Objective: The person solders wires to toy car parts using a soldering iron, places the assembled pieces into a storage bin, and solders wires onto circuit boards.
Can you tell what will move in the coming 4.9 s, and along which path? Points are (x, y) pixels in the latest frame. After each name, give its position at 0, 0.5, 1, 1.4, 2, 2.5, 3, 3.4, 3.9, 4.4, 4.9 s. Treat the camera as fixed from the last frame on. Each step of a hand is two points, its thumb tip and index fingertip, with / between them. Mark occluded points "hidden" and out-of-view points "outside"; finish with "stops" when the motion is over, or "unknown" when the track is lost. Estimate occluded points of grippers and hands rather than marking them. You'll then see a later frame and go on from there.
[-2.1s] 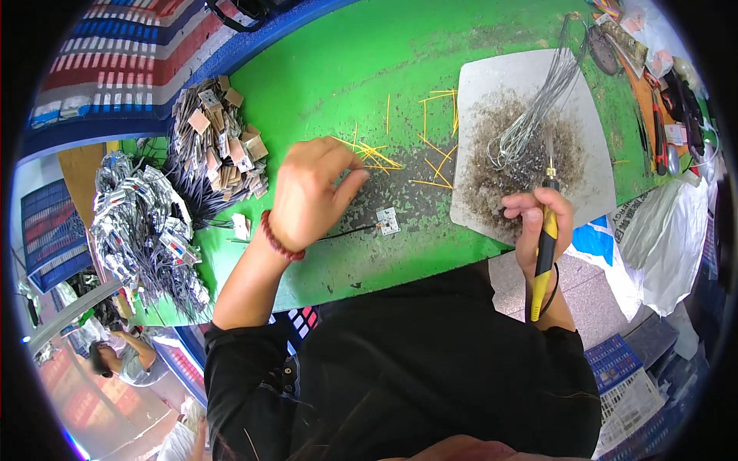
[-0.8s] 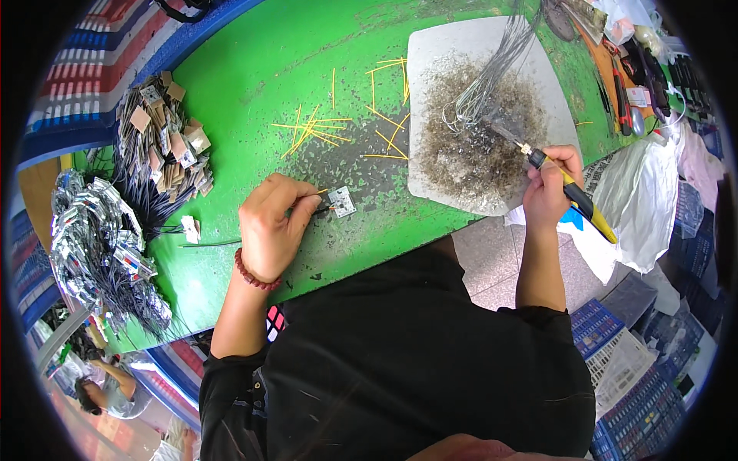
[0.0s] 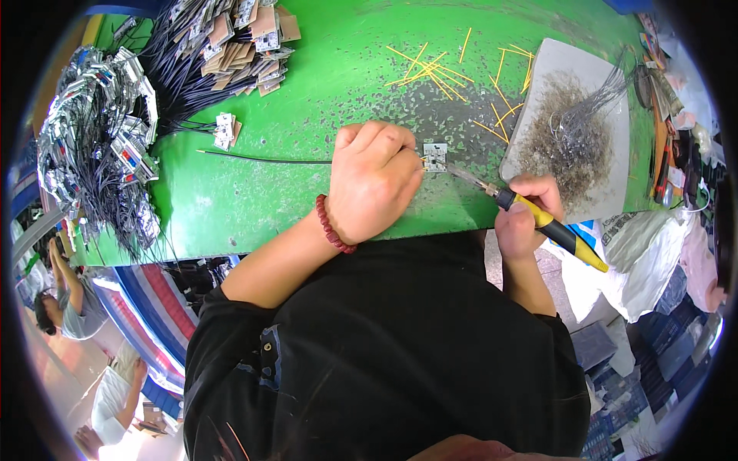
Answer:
yellow and black soldering iron: (537, 219) (530, 220) (527, 220) (539, 225) (583, 217) (580, 218) (535, 225) (529, 226) (523, 226) (501, 204) (485, 192)
small circuit board with black cable: (435, 157) (435, 157) (435, 157) (435, 157) (435, 157) (435, 157) (435, 155) (437, 159) (436, 159) (425, 153) (427, 143)
right hand: (512, 202)/(514, 190) (502, 204)/(508, 192) (498, 206)/(505, 191) (520, 216)/(524, 198) (577, 205)/(583, 190) (576, 203)/(581, 189) (515, 212)/(523, 194) (505, 216)/(513, 199) (497, 214)/(507, 198) (468, 185)/(483, 148) (448, 153)/(445, 136)

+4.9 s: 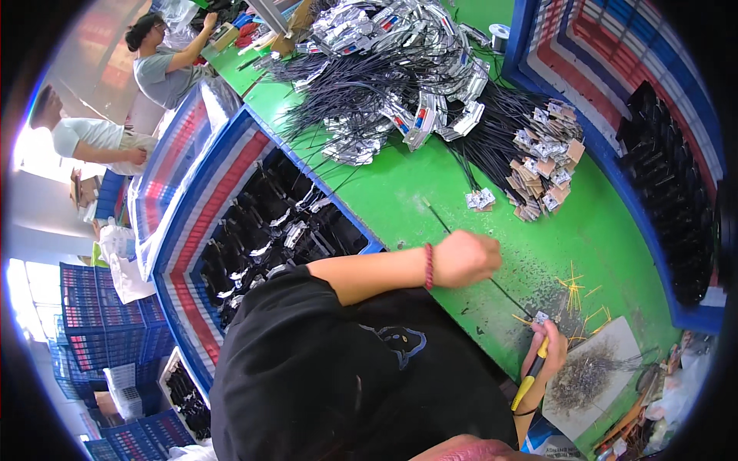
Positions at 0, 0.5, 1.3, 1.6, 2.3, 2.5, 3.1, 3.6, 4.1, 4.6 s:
yellow and black soldering iron: (536, 364) (537, 371) (655, 363) (606, 338) (539, 347) (539, 350) (550, 353) (548, 364) (546, 370) (544, 362)
chrome toy car part with black wires: hidden hidden (653, 226) (622, 262) (499, 214) (470, 204) stops
left hand: (488, 268)/(488, 260) (390, 90)/(404, 73) (646, 242)/(638, 230) (625, 272)/(627, 266) (495, 242)/(524, 227) (528, 322)/(540, 313) (535, 326)/(538, 324) (528, 324)/(534, 323) (531, 330)/(534, 326) (531, 332)/(534, 330)
right hand: (539, 331)/(547, 323) (547, 336)/(558, 323) (658, 314)/(672, 317) (598, 312)/(617, 314) (536, 325)/(546, 320) (532, 328)/(544, 323) (542, 328)/(557, 322) (535, 339)/(560, 334) (536, 343)/(559, 341) (537, 338)/(554, 332)

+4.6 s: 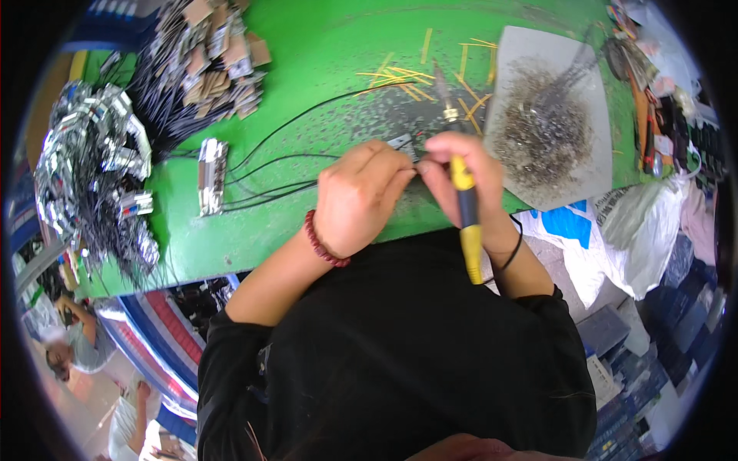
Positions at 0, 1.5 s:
yellow and black soldering iron: (462, 179) (547, 210)
left hand: (405, 171)/(403, 168) (394, 160)/(391, 158)
right hand: (423, 165)/(428, 142) (526, 192)/(530, 182)

